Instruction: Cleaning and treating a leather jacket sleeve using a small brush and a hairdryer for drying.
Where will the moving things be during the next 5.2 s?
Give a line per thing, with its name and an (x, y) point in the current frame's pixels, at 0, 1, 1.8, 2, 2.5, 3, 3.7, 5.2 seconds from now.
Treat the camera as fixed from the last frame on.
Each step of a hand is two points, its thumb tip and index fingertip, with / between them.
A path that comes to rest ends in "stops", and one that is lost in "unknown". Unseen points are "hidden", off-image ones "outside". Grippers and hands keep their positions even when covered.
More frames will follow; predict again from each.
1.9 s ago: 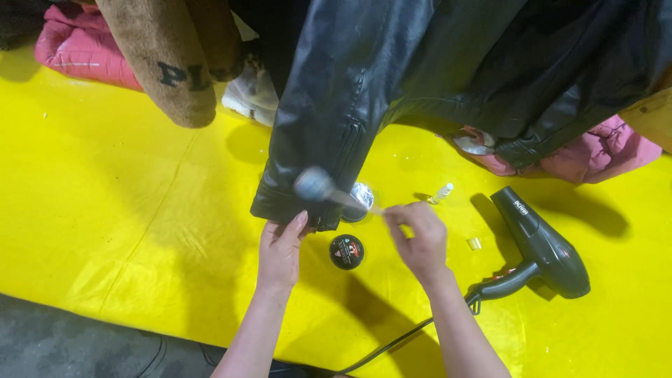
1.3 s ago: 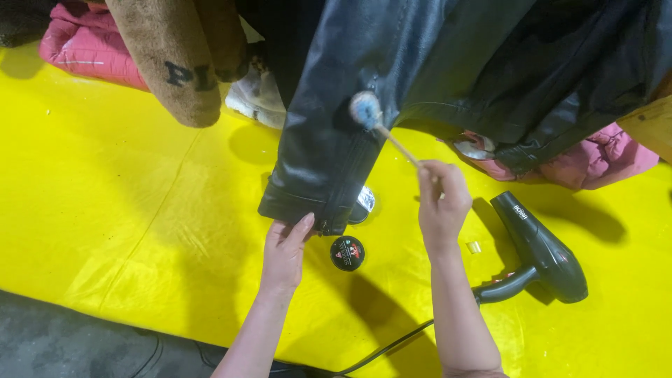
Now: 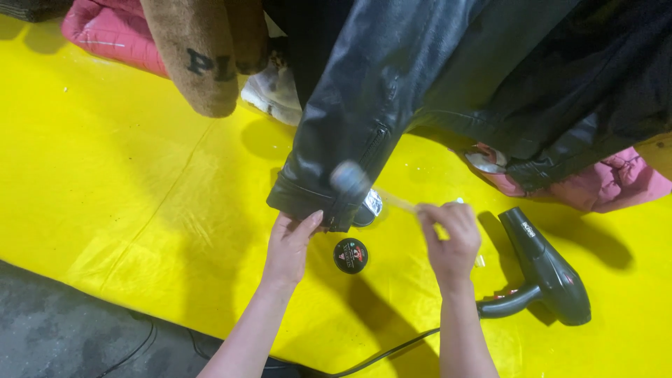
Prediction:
black leather jacket: (388, 73) (411, 71) (396, 68) (387, 74) (395, 60) (454, 84) (440, 82) (420, 85)
wooden-handled brush with blue and white head: (380, 193) (411, 164) (456, 47) (448, 79) (493, 99) (535, 172) (498, 54) (438, 189)
left hand: (320, 213)/(316, 197) (335, 227)/(330, 208) (315, 226)/(309, 209) (314, 223)/(307, 204) (324, 248)/(331, 209) (392, 245)/(375, 188) (404, 226)/(391, 194) (370, 212)/(358, 183)
right hand: (423, 211)/(420, 208) (449, 192)/(447, 184) (450, 125)/(452, 110) (451, 142)/(447, 127) (462, 160)/(459, 147) (447, 202)/(454, 190) (541, 102)/(536, 100) (505, 187)/(501, 185)

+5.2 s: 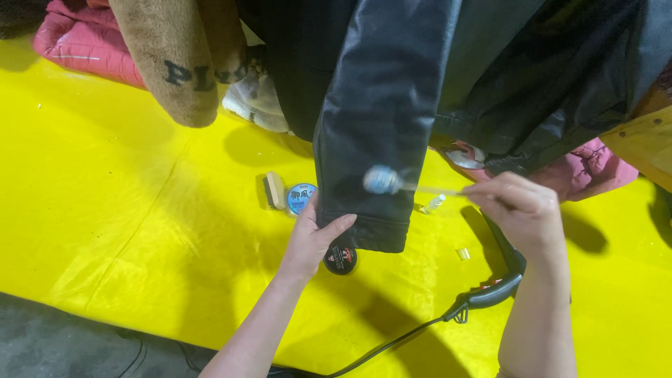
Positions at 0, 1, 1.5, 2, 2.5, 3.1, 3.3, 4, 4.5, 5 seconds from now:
black leather jacket: (394, 89) (313, 48) (427, 53) (434, 67) (445, 118) (441, 124) (448, 119) (416, 116) (417, 121) (412, 108)
wooden-handled brush with blue and white head: (418, 188) (508, 176) (444, 209) (461, 223) (432, 204) (427, 201) (418, 205) (457, 190) (470, 206) (390, 210)
small spray bottle with white top: (434, 204) (434, 204) (434, 204) (434, 204) (434, 204) (435, 207) (436, 208) (437, 211) (451, 233) (396, 228)
left hand: (353, 214)/(341, 186) (234, 181)/(250, 197) (366, 143)/(359, 123) (372, 134)/(354, 125) (337, 192)/(339, 181) (372, 207)/(361, 184) (357, 200)/(361, 185) (315, 179)/(322, 165) (315, 171)/(324, 160) (307, 162)/(321, 157)
right hand: (480, 183)/(476, 181) (516, 217)/(507, 214) (457, 242)/(443, 239) (440, 248)/(430, 261) (417, 234)/(405, 234) (409, 237)/(401, 227) (404, 237)/(396, 228) (428, 217)/(437, 210) (433, 233)/(441, 227) (388, 236)/(392, 224)

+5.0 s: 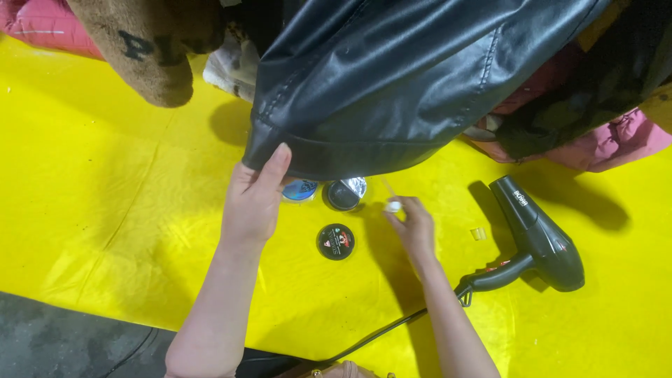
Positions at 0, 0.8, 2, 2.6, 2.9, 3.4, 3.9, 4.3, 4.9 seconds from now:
black leather jacket: (394, 79) (403, 88) (408, 86) (421, 72) (421, 79) (404, 75) (407, 74) (413, 75) (416, 63)
wooden-handled brush with blue and white head: (387, 186) (458, 172) (468, 179) (366, 200) (386, 187) (368, 209) (398, 192) (403, 165) (384, 149)
small spray bottle with white top: (394, 206) (457, 196) (461, 200) stops
left hand: (278, 147)/(295, 140) (288, 158)/(301, 151) (290, 159)/(301, 149) (303, 156)/(318, 152) (302, 161)/(321, 155) (285, 162)/(297, 148) stops
right hand: (386, 214)/(390, 201) (446, 207)/(459, 192) (454, 206)/(478, 190) (390, 222)/(386, 216) (402, 213)/(397, 204) (392, 226)/(394, 222) (409, 217)/(403, 215) (405, 202)/(402, 187) (392, 187)/(391, 171)

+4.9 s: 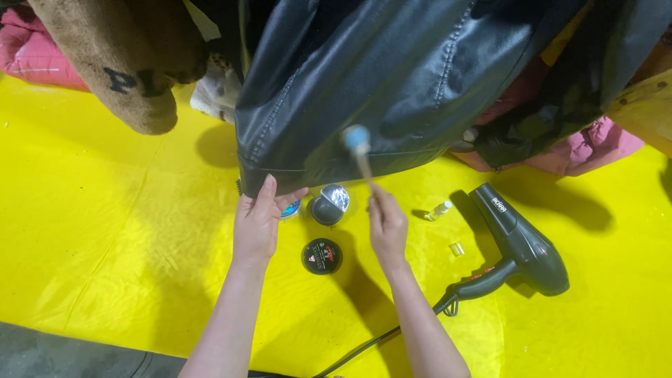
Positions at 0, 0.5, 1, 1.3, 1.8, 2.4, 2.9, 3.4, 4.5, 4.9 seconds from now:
wooden-handled brush with blue and white head: (364, 164) (414, 174) (352, 188) (357, 171) (384, 181) (382, 187) (402, 186) (362, 199) (358, 218) (356, 221)
left hand: (268, 179)/(281, 166) (264, 180)/(277, 168) (270, 178)/(285, 167) (269, 174)/(282, 165) (271, 177)/(288, 178) (273, 182)/(291, 179) (272, 181)/(292, 175) (276, 188)/(294, 179) (269, 181)/(289, 179) (267, 181)/(285, 173)
right hand: (374, 200)/(372, 185) (395, 209)/(399, 195) (368, 214)/(366, 199) (367, 202)/(364, 187) (371, 218)/(367, 209) (369, 221)/(364, 212) (379, 216)/(375, 208) (361, 223)/(358, 211) (381, 240)/(379, 235) (378, 240)/(376, 236)

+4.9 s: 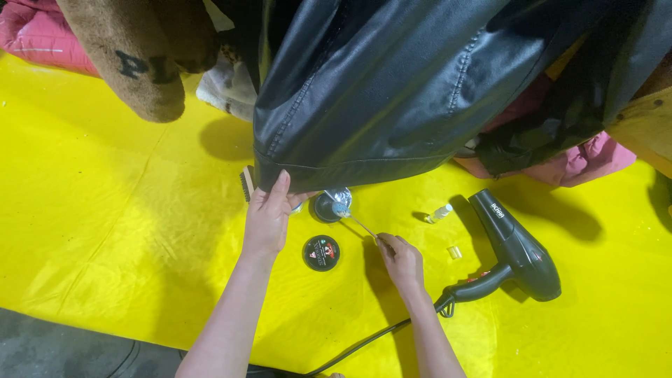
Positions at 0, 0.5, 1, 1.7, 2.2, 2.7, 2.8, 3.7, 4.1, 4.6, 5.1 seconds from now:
wooden-handled brush with blue and white head: (358, 223) (341, 211) (387, 177) (379, 180) (391, 176) (401, 142) (357, 169) (358, 226) (356, 237) (369, 185) (371, 242)
left hand: (279, 178)/(298, 171) (282, 179)/(304, 168) (281, 176)/(310, 164) (281, 174)/(310, 165) (279, 174)/(309, 165) (281, 177)/(309, 164) (280, 176)/(307, 163) (275, 172)/(306, 168) (273, 171)/(304, 169) (273, 167)/(305, 169) (273, 177)/(288, 159)
right hand: (380, 242)/(378, 238) (364, 231)/(359, 223) (383, 217)/(375, 206) (383, 211)/(377, 198) (386, 212)/(380, 199) (396, 185)/(393, 175) (378, 196)/(374, 189) (380, 244)/(381, 244) (382, 246)/(380, 248) (393, 199)/(384, 198) (391, 258)/(392, 257)

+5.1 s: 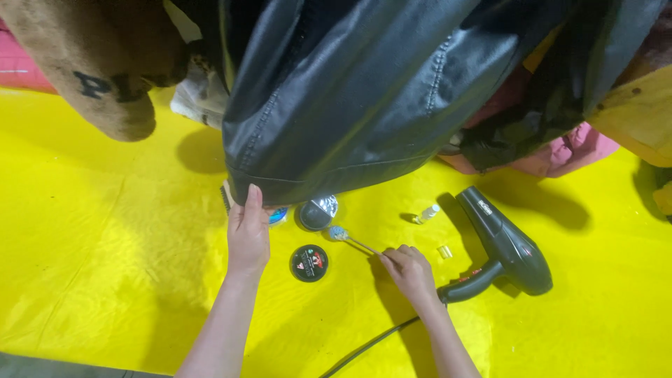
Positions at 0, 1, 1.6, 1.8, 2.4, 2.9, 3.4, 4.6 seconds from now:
black leather jacket: (357, 94) (358, 98) (361, 95) (366, 94) (360, 112) (366, 109) (362, 95) (363, 83)
wooden-handled brush with blue and white head: (358, 244) (365, 267) (365, 267) (365, 267) (365, 267) (361, 264) (392, 189) (355, 171)
small spray bottle with white top: (426, 214) (404, 223) (402, 132) (349, 209) (428, 212) (422, 213) stops
left hand: (249, 187)/(263, 167) (265, 199)/(284, 190) (279, 212)/(299, 202) (273, 206)/(293, 193) (267, 206)/(288, 201) (273, 204)/(293, 204) (274, 203)/(293, 207) (265, 197)/(290, 190)
right hand: (380, 258)/(382, 256) (401, 224)/(414, 193) (380, 135)/(390, 117) (349, 194)/(351, 183) (414, 217)/(427, 195) (385, 276)/(389, 262) (423, 201)/(420, 191) (376, 200)/(362, 199)

